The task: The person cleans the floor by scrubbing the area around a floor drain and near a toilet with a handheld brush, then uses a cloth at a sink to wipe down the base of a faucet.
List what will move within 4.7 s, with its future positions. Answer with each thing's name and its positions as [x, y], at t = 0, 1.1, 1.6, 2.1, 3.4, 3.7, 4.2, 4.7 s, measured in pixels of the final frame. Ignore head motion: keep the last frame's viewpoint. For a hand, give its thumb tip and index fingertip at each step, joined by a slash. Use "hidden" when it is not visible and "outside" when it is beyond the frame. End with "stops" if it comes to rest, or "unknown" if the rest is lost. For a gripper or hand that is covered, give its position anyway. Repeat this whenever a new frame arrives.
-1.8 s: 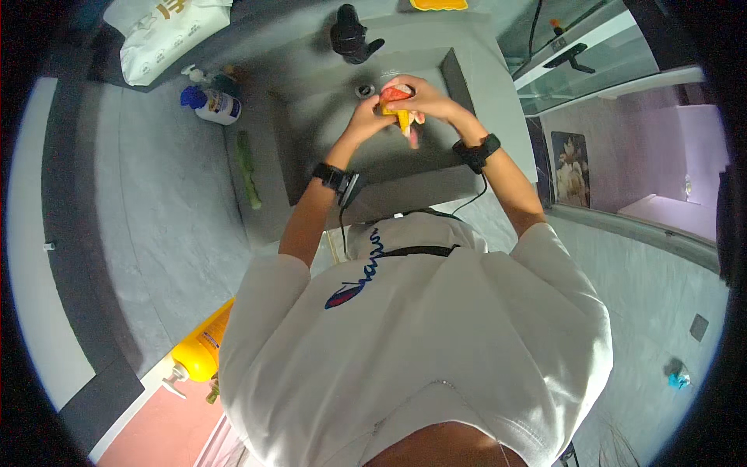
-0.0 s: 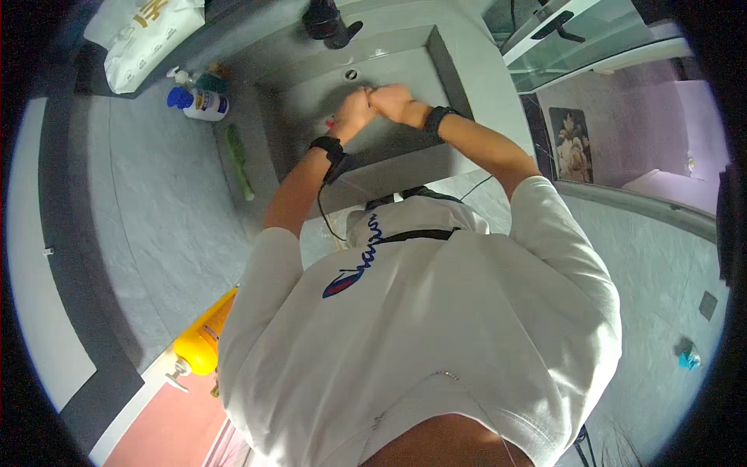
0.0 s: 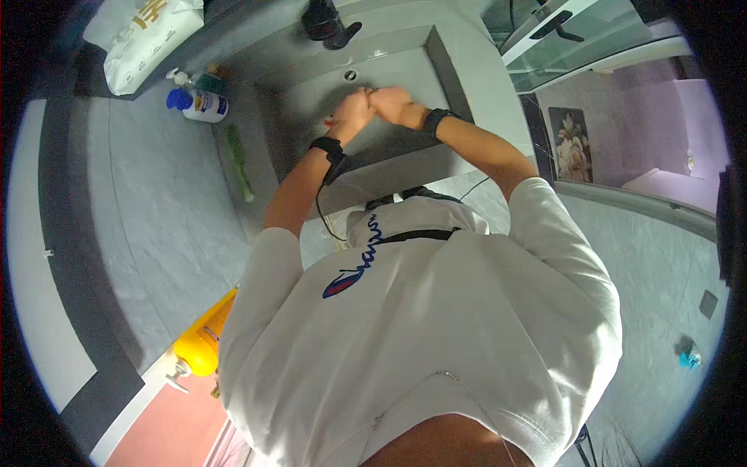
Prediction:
yellow multicolored cloth: [366, 103] [337, 104] [336, 110] [320, 115] [563, 228] [559, 234] [555, 236] [500, 366]
left hand: [374, 105]/[367, 94] [334, 84]/[335, 83] [329, 91]/[327, 92] [314, 123]/[312, 98] [567, 225]/[567, 222] [559, 236]/[559, 233] [552, 236]/[557, 239] [495, 367]/[496, 367]
right hand: [381, 107]/[378, 100] [386, 124]/[385, 110] [402, 130]/[399, 126] [458, 150]/[456, 148] [439, 310]/[435, 304] [396, 257]/[392, 255] [378, 250]/[378, 248] [407, 341]/[405, 339]

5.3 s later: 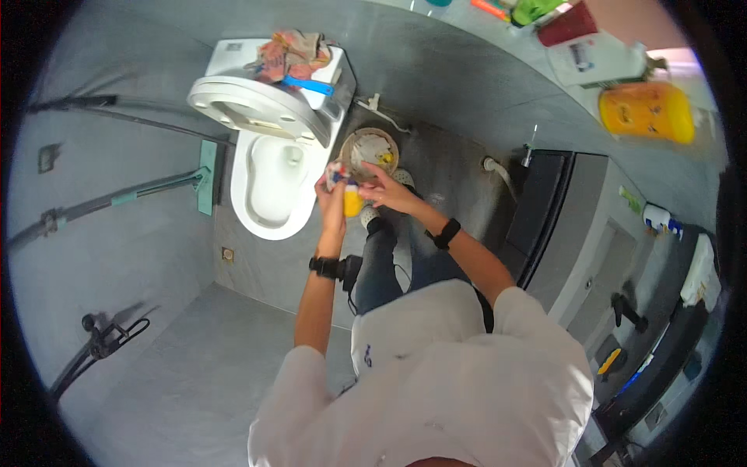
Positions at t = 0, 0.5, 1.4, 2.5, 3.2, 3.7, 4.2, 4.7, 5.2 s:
yellow multicolored cloth: [347, 190] [338, 243] [317, 251] [287, 63] [295, 61] stops
white long-handled scrub brush: [385, 118] [385, 118] [397, 121] [478, 159] [485, 194] [461, 228] [402, 265] [270, 356] [229, 360]
left hand: [345, 179]/[331, 170] [325, 242]/[326, 234] [314, 244]/[316, 241] [289, 51]/[267, 52] [414, 171]/[425, 152] [398, 215]/[389, 203] [359, 283]/[343, 285] [301, 365]/[307, 369] [262, 357]/[268, 357]
right hand: [366, 189]/[367, 166] [430, 171]/[432, 168] [406, 137]/[408, 136] [492, 202]/[495, 198] [496, 222]/[496, 216] [492, 267]/[505, 257] [460, 266]/[460, 259] [337, 280]/[339, 275] [198, 293]/[198, 286]

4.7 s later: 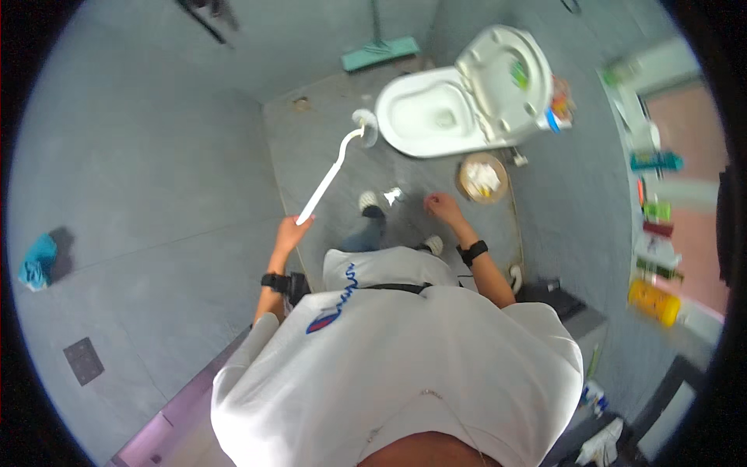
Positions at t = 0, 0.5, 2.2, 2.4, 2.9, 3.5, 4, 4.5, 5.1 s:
white long-handled scrub brush: [334, 170] [273, 139] [237, 67] [239, 67] [240, 70] [239, 72] [234, 62] [240, 61] [240, 77]
black shower faucet lever: outside outside outside outside outside outside stops
left hand: [315, 216]/[306, 227] [276, 173]/[275, 182] [242, 86]/[242, 96] [243, 86]/[242, 96] [240, 92]/[237, 98] [242, 91]/[239, 101] [241, 76]/[245, 84] [247, 78]/[248, 90] [247, 103]/[247, 115]
right hand: [429, 200]/[429, 199] [316, 75]/[318, 73] outside outside/[216, 1] outside stops

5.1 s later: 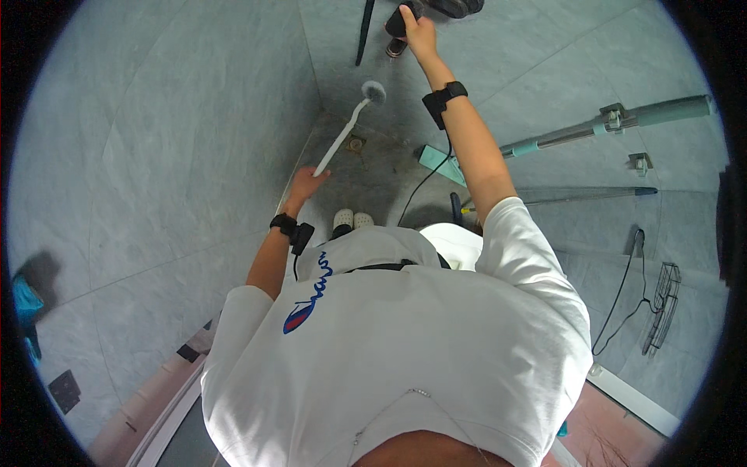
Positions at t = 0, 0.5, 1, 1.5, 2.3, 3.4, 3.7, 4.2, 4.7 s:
white long-handled scrub brush: [345, 131] [329, 140] [332, 173] [338, 194] [335, 135] [346, 147] [338, 140] [364, 166] [347, 183]
black shower faucet lever: [402, 19] [412, 21] [447, 19] hidden hidden hidden hidden hidden hidden
left hand: [331, 172]/[321, 180] [319, 179]/[312, 183] [335, 205]/[330, 204] [341, 209]/[345, 211] [339, 145]/[340, 150] [347, 165]/[349, 169] [338, 155]/[339, 159] [358, 194]/[356, 198] [357, 216]/[358, 220]
right hand: [401, 8]/[402, 25] [409, 22]/[419, 35] [342, 189]/[343, 200] [337, 201]/[337, 208] [338, 145]/[341, 149] [347, 162]/[349, 163] [334, 150]/[337, 153] [351, 183]/[355, 178] [346, 194]/[348, 196]

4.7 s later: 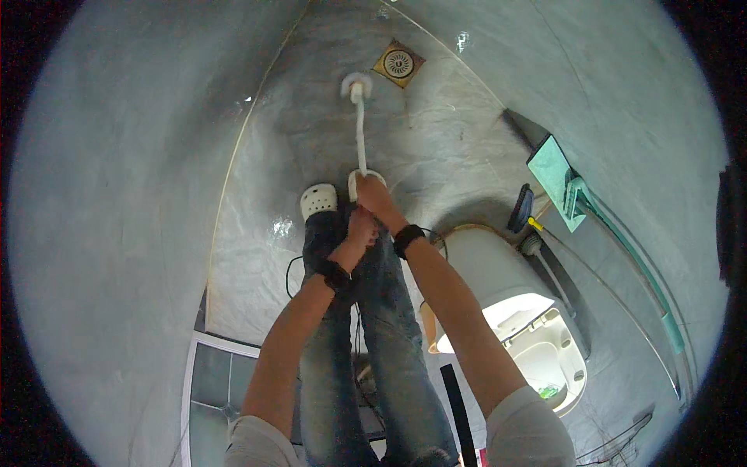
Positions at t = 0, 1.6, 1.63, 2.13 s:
white long-handled scrub brush: [361, 142] [359, 147] [377, 141] [358, 190]
left hand: [374, 209]/[376, 220] [382, 203]/[380, 213] [390, 199]/[389, 209] [376, 242]/[375, 248]
right hand: [360, 181]/[363, 178] [360, 182]/[364, 181] [372, 176]/[375, 176] [348, 213]/[352, 218]

